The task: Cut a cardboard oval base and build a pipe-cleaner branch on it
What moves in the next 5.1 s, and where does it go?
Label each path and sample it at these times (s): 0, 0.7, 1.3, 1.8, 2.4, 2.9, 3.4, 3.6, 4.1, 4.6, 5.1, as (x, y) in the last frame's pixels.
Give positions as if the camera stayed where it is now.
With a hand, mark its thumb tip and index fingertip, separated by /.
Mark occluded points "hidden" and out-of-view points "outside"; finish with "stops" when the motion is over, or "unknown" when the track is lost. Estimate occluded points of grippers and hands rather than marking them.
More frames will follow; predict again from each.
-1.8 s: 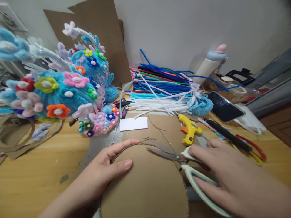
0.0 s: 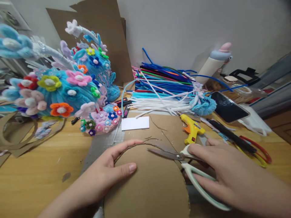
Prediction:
brown cardboard oval: (146, 191) (148, 194) (148, 186) (146, 187) (146, 190) (148, 192) (149, 194) (149, 194) (149, 182) (146, 190) (146, 192)
scissors with pale green handles: (183, 158) (186, 160) (186, 158) (184, 159) (189, 162) (181, 157) (183, 160) (184, 161) (189, 155) (182, 159) (183, 162)
left hand: (140, 162)/(143, 142) (141, 166)/(146, 146) (140, 158)/(140, 138) (140, 160)/(141, 140) (140, 162)/(140, 142) (140, 161)/(142, 145) (141, 162)/(142, 147) (142, 163)/(143, 148) (140, 156)/(139, 137) (140, 158)/(142, 141) (141, 159)/(142, 142)
right hand: (192, 170)/(196, 169) (195, 172)/(202, 173) (196, 171)/(195, 165) (193, 172)/(199, 171) (195, 174)/(203, 174) (192, 171)/(197, 169) (192, 171)/(198, 172) (194, 172)/(200, 173) (198, 167)/(203, 169) (194, 174)/(197, 169) (192, 175)/(195, 172)

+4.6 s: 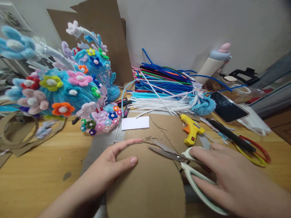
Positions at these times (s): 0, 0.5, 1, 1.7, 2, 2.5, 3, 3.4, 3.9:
scissors with pale green handles: (182, 159) (182, 161) (188, 161) (180, 158) (180, 159) (183, 161) (187, 159) (178, 155) (178, 156)
right hand: (194, 173)/(196, 168) (192, 174)/(195, 171) (194, 172)/(203, 175) (189, 171)/(188, 162) (190, 171)/(188, 162) (192, 172)/(197, 173) (198, 169)/(199, 168) (186, 168)/(192, 166) (186, 168)/(193, 167)

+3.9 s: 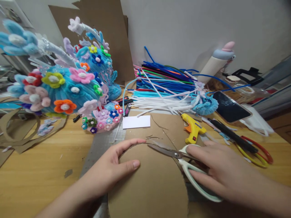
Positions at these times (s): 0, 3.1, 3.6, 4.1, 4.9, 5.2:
brown cardboard oval: (148, 189) (148, 189) (155, 195) (152, 193) (150, 195) (151, 195)
left hand: (144, 161)/(145, 141) (139, 155)/(140, 138) (146, 171)/(147, 142) (144, 168)/(145, 141) stops

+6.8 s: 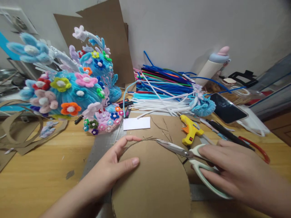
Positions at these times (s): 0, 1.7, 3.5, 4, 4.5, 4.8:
brown cardboard oval: (151, 185) (152, 189) (155, 193) (156, 191) (154, 178) (155, 162)
scissors with pale green handles: (189, 154) (194, 144) (187, 157) (191, 142) (187, 147) (177, 136)
left hand: (141, 159)/(141, 141) (143, 160)/(145, 144) (146, 170)/(150, 147) (145, 178)/(150, 144) (139, 154)/(138, 134) (128, 136)/(134, 127)
right hand: (201, 166)/(205, 166) (201, 155)/(206, 157) (197, 165)/(207, 165) (194, 154)/(198, 148) (186, 159)/(190, 160) (178, 150)/(175, 152)

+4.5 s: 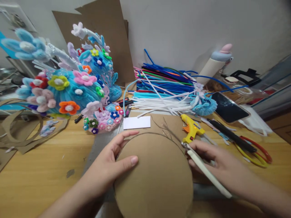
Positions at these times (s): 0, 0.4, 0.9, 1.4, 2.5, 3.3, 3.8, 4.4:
brown cardboard oval: (154, 178) (155, 162) (163, 152) (167, 150) (147, 188) (148, 189) (150, 191) (155, 189)
scissors with pale green handles: (187, 147) (177, 135) (196, 129) (221, 166) hidden (185, 159) (190, 162) (190, 157)
left hand: (139, 154)/(138, 133) (127, 136)/(133, 126) (131, 141)/(135, 125) (125, 131)/(142, 132) (138, 156)/(141, 141) (138, 157)/(142, 142) (140, 160)/(145, 145) (143, 165)/(146, 145)
right hand: (186, 159)/(190, 160) (179, 150)/(175, 152) (188, 149)/(181, 132) (198, 162)/(198, 154) unknown

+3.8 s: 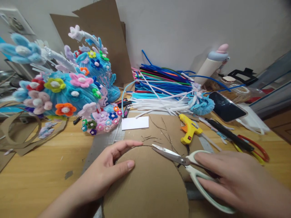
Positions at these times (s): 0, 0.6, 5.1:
left hand: (137, 160)/(142, 146) (139, 165)/(143, 146) (140, 174)/(144, 146)
right hand: (196, 174)/(201, 174) (198, 168)/(198, 165) unknown

